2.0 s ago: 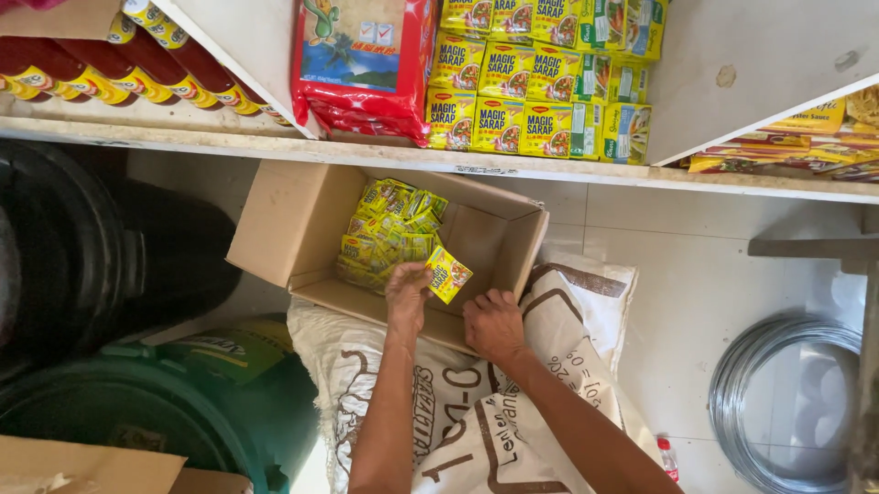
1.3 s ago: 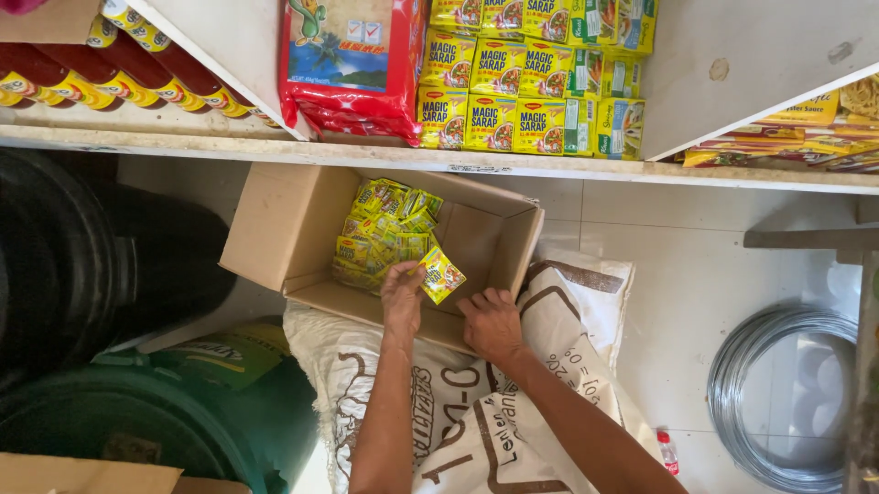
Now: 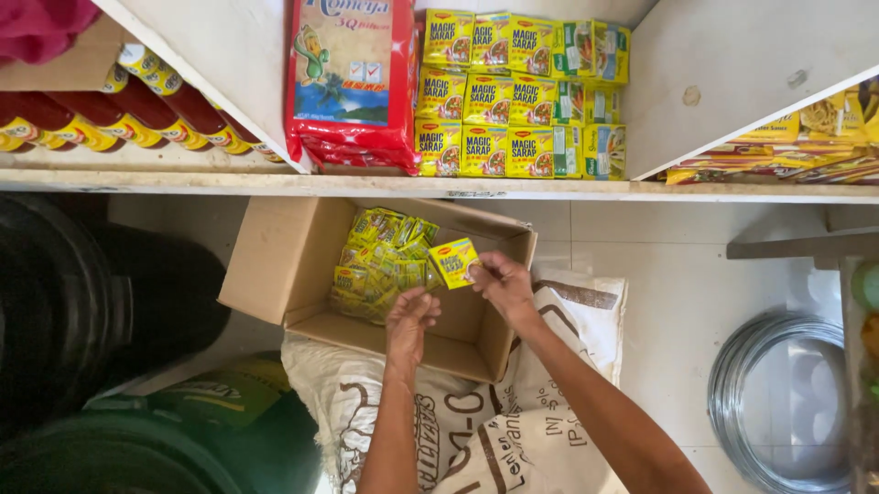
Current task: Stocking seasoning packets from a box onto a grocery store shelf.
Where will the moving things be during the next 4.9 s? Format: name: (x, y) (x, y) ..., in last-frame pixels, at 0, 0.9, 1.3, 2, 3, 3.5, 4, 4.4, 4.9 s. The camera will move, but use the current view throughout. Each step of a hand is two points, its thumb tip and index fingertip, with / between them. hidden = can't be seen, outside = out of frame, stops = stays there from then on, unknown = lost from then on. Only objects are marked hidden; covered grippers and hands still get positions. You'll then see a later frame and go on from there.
yellow Magic Sarap seasoning packet: (455, 262) (516, 67) (505, 38) (500, 36) hidden hidden hidden hidden hidden
left hand: (427, 298)/(423, 291) (483, 218)/(461, 165) (479, 221)/(462, 164) (475, 221)/(461, 165) (476, 284)/(469, 238) (442, 326)/(434, 314) (415, 316)/(411, 310) (390, 319)/(383, 303) (386, 316)/(375, 305)
right hand: (473, 271)/(471, 266) (529, 87)/(539, 67) (523, 57)/(531, 34) (506, 63)/(508, 41) (476, 250)/(469, 236) (470, 310)/(460, 298) stops

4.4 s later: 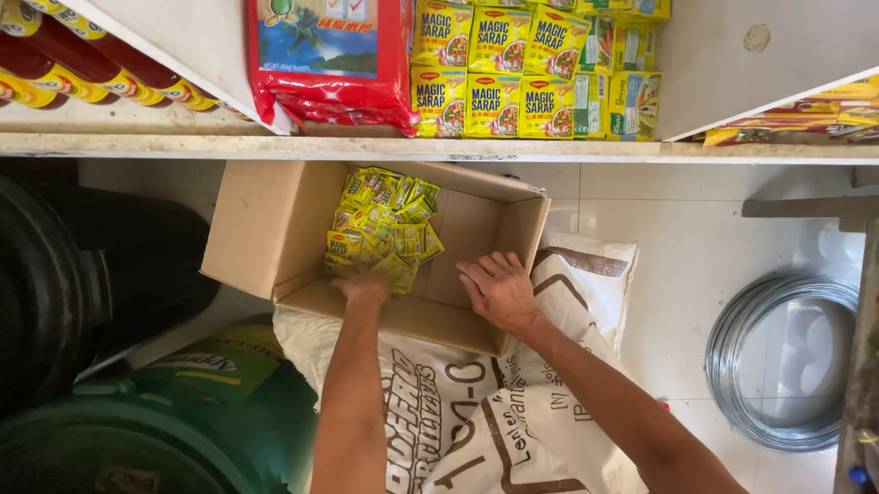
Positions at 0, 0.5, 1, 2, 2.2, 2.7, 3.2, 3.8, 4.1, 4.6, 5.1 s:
yellow Magic Sarap seasoning packet: hidden hidden (414, 239) (453, 262) (457, 261) (475, 240) (476, 243) (475, 205) (485, 188) (528, 106) outside
left hand: (383, 284)/(376, 267) (379, 281)/(367, 269) (404, 252)/(406, 243) (451, 260)/(447, 250) (448, 256)/(447, 247) (468, 241)/(461, 227) (472, 244)/(464, 230) (471, 211)/(459, 193) (476, 196)/(463, 179) (491, 170)/(468, 138) (484, 193)/(463, 161)
right hand: (465, 278)/(461, 268) (467, 276)/(462, 266) (470, 275)/(467, 258) (471, 271)/(469, 262) (468, 266)/(468, 251) (529, 176)/(538, 159) (545, 73)/(562, 30) (523, 167)/(527, 129) (511, 198)/(503, 173) (541, 133)/(542, 102) (581, 6)/outside

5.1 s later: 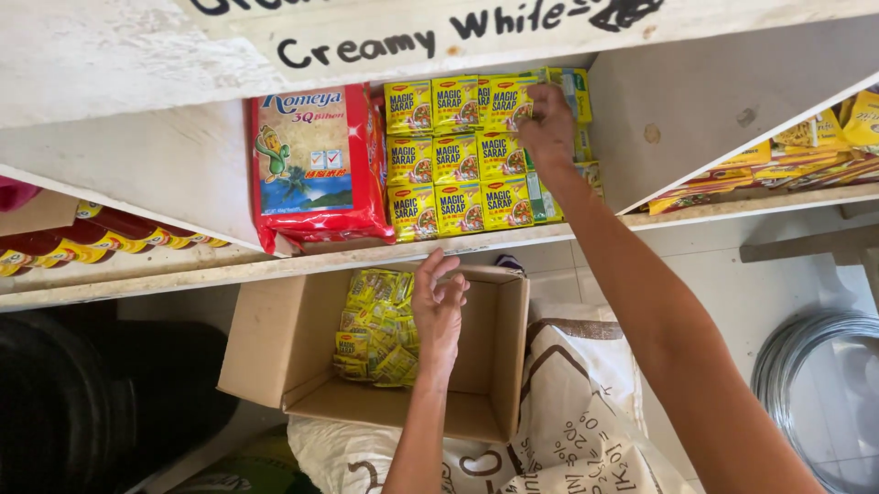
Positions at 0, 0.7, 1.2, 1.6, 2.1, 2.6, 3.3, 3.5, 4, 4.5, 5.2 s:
yellow Magic Sarap seasoning packet: (512, 103) (523, 79) (522, 78) (501, 89) stops
yellow Magic Sarap seasoning packet: hidden hidden hidden hidden hidden hidden hidden hidden (399, 351) (384, 332) (403, 329)
left hand: (461, 279)/(441, 254) (455, 285)/(436, 264) (453, 289)/(436, 269) (453, 294)/(437, 274) (453, 295)/(437, 276) (429, 307)/(413, 285) (336, 342)/(316, 332) (322, 342)/(315, 333) (314, 343)/(322, 329) (355, 334)/(350, 325) (388, 332)/(369, 316)
right hand: (521, 120)/(530, 90) (536, 88)/(541, 62) (535, 92)/(538, 62) (515, 99)/(517, 76) (488, 114)/(483, 94) (486, 132)/(486, 107) (403, 329)/(389, 311) (412, 351)/(396, 322) (412, 357)/(403, 330) (394, 331)/(394, 324) (419, 332)/(424, 321)

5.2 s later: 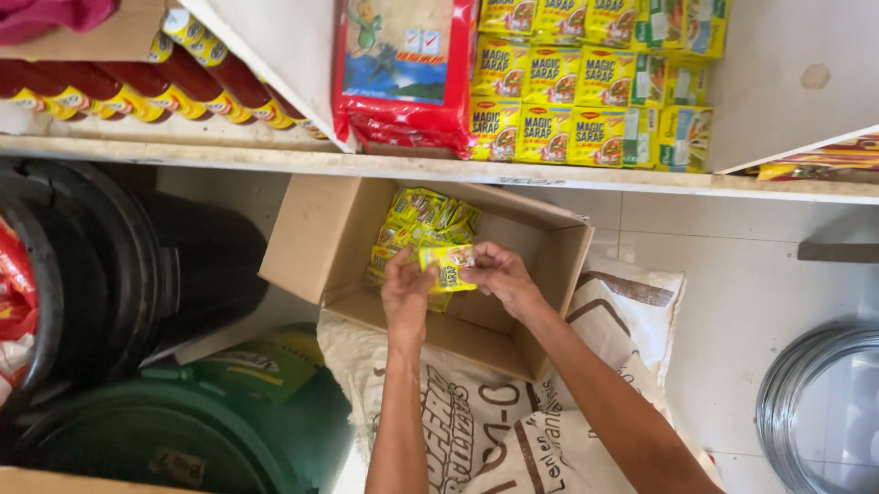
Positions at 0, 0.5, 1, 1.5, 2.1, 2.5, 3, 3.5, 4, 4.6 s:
yellow Magic Sarap seasoning packet: (448, 268) (466, 260) (493, 221) (538, 48) outside outside hidden hidden hidden hidden
left hand: (434, 268)/(416, 247) (458, 260)/(443, 239) (467, 255)/(443, 229) (463, 264)/(440, 240) (462, 262)/(439, 237) (454, 262)/(433, 239) (366, 259)/(376, 244) (351, 275)/(332, 266) (344, 278)/(324, 271) (347, 276)/(324, 269)
right hand: (463, 274)/(469, 264) (487, 263)/(482, 258) (513, 232)/(510, 222) (553, 65)/(559, 44) (540, 1)/outside (533, 1)/outside (532, 125)/(530, 126) (440, 259)/(434, 247) (405, 294)/(385, 280) (420, 284)/(410, 264)

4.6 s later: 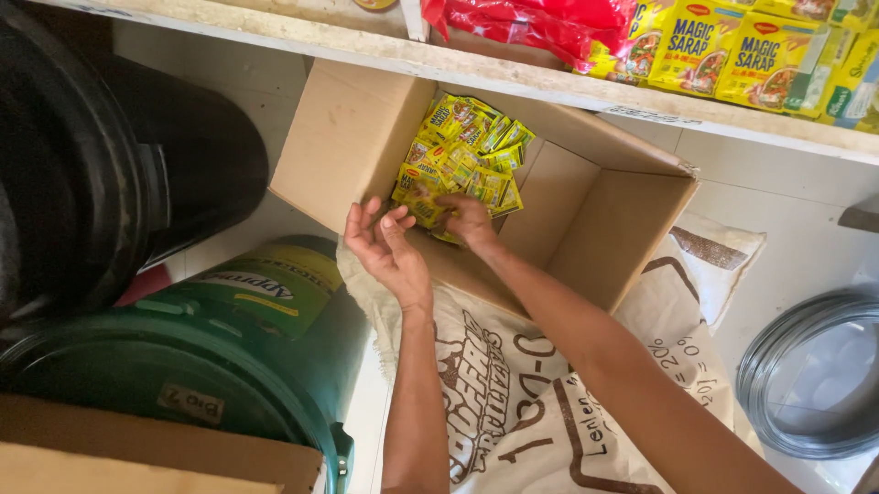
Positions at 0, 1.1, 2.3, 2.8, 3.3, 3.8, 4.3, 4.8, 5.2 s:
yellow Magic Sarap seasoning packet: (431, 206) (525, 214) (604, 204) (615, 187) (748, 48) outside outside outside outside
yellow Magic Sarap seasoning packet: hidden (518, 248) (507, 221) (521, 214) (536, 217) (611, 193) (616, 190) (586, 220) (570, 225)
left hand: (387, 218)/(356, 205) (509, 231)/(492, 196) (490, 241)/(507, 239) (507, 243)/(506, 216) (537, 239)/(529, 224) (605, 220)/(605, 189) (600, 214)/(623, 185) (574, 240)/(591, 215) (558, 244)/(573, 219)
right hand: (448, 225)/(437, 201) (521, 238)/(525, 194) (607, 195)/(604, 188) (614, 197)/(613, 176) (738, 74)/(759, 41) outside outside outside outside

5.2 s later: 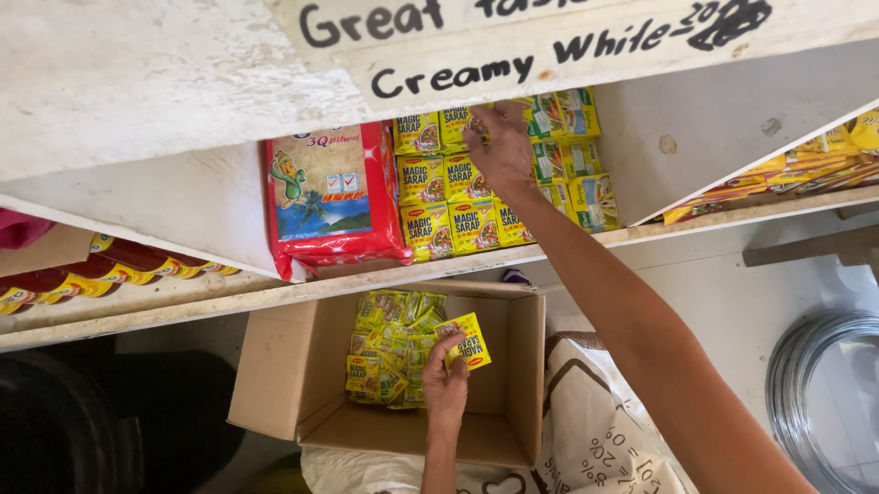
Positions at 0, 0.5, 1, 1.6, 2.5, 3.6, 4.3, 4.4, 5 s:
yellow Magic Sarap seasoning packet: (463, 343) (454, 355) (451, 345) (459, 367) (449, 198) (453, 170) stops
left hand: (462, 361)/(462, 338) (457, 371)/(454, 353) (447, 360)/(431, 339) (432, 376)/(417, 351) (450, 289)/(422, 251) (461, 281)/(426, 245) (465, 338)/(434, 306) (467, 339)/(437, 308) (458, 356)/(427, 327)
right hand: (465, 136)/(470, 111) (494, 131)/(503, 118) (460, 303)/(448, 279) (470, 371)/(461, 359) (463, 212)/(469, 193) (445, 193)/(446, 180) (482, 151)/(491, 130) (486, 147)/(495, 126) (495, 188)/(503, 153)

